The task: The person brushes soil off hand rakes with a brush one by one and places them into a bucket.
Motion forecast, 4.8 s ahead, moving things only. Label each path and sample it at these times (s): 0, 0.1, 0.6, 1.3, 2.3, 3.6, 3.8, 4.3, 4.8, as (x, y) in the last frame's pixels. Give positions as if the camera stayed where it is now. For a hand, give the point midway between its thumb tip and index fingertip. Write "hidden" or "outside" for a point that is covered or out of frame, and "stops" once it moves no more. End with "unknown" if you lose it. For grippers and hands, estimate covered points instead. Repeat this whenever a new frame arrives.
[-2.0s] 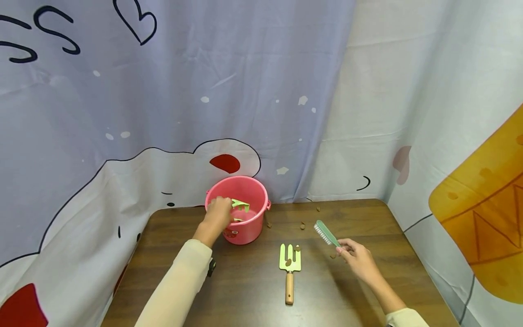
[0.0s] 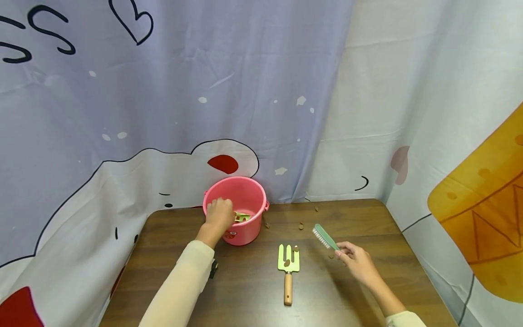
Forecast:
light green hand fork with wooden handle: (288, 272) (288, 272) (288, 272) (288, 272) (288, 272) (284, 269) (280, 266) (271, 259) (267, 257)
left hand: (232, 211) (232, 209) (240, 202) (258, 215) (286, 264) (282, 275) (276, 272) (265, 263) (260, 256)

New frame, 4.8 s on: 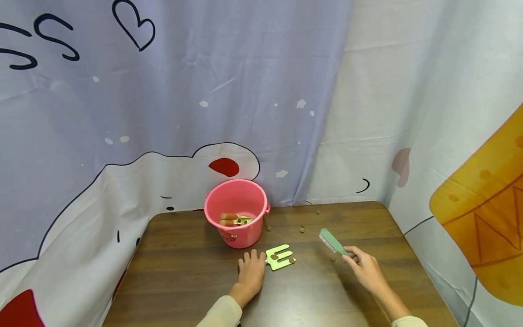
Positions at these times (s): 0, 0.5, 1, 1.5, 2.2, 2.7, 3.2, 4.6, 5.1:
green scrub brush: (337, 245) (337, 246) (336, 246) (333, 246) (316, 243) (302, 239) (297, 239) (317, 231) (304, 238)
light green hand fork with wooden handle: (268, 260) (267, 258) (266, 258) (267, 252) (271, 242) (275, 237) stops
left hand: (261, 259) (261, 258) (262, 256) (262, 251) (265, 243) (268, 238) stops
right hand: (341, 251) (341, 252) (340, 252) (336, 251) (321, 247) (307, 245) (303, 244) (322, 236) (309, 243)

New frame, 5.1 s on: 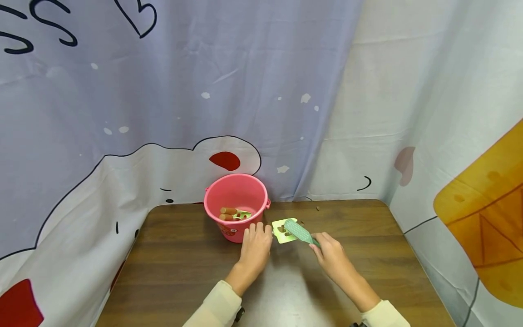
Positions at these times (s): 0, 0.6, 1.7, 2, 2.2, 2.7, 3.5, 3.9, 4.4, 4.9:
green scrub brush: (304, 235) (298, 236) (314, 228) (319, 227) (306, 232) (297, 236) (317, 232) (310, 230) (300, 236) (311, 233)
right hand: (310, 240) (305, 241) (321, 236) (323, 234) (312, 238) (304, 242) (322, 237) (315, 236) (305, 242) (316, 238)

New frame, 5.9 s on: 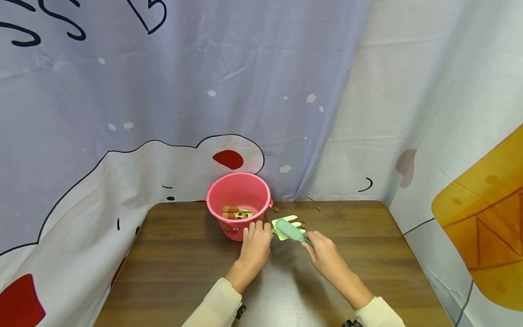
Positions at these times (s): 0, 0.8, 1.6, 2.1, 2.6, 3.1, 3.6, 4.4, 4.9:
green scrub brush: (296, 234) (315, 232) (329, 235) (327, 233) (312, 230) (298, 231) (311, 229) (317, 228) (300, 233)
right hand: (302, 239) (320, 237) (334, 239) (332, 237) (317, 236) (304, 238) (317, 235) (321, 234) (305, 238)

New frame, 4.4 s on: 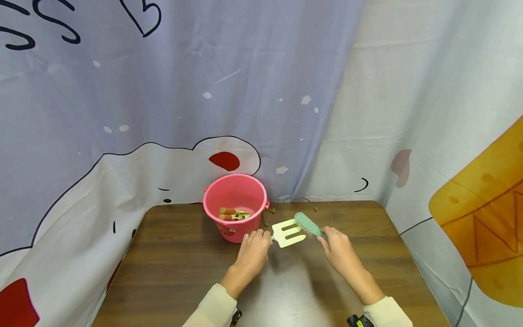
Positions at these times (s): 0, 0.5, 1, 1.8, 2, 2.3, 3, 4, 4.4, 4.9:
green scrub brush: (313, 228) (296, 233) (311, 229) (330, 234) (333, 236) (338, 235) (337, 236) (336, 238) (335, 238) (337, 242)
light green hand fork with wooden handle: (275, 236) (274, 236) (274, 238) (248, 209) (240, 204) (231, 200) (230, 197) (235, 208) (236, 212) (238, 213)
left hand: (269, 239) (268, 240) (267, 241) (242, 218) (233, 216) (224, 211) (229, 207) (233, 206) stops
right hand: (318, 234) (302, 239) (316, 235) (334, 239) (338, 241) (343, 240) (342, 241) (340, 243) (340, 244) (341, 248)

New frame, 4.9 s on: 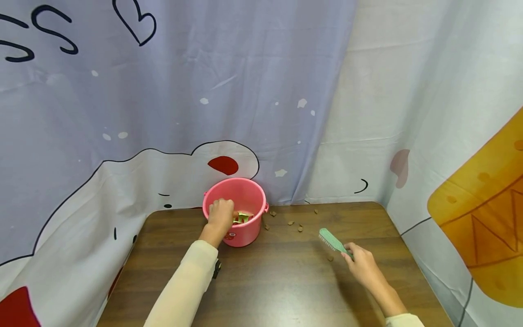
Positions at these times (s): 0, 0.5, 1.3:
green scrub brush: (337, 244) (336, 250) (324, 264)
left hand: (235, 210) (234, 209) (222, 213)
right hand: (341, 250) (340, 257) (329, 270)

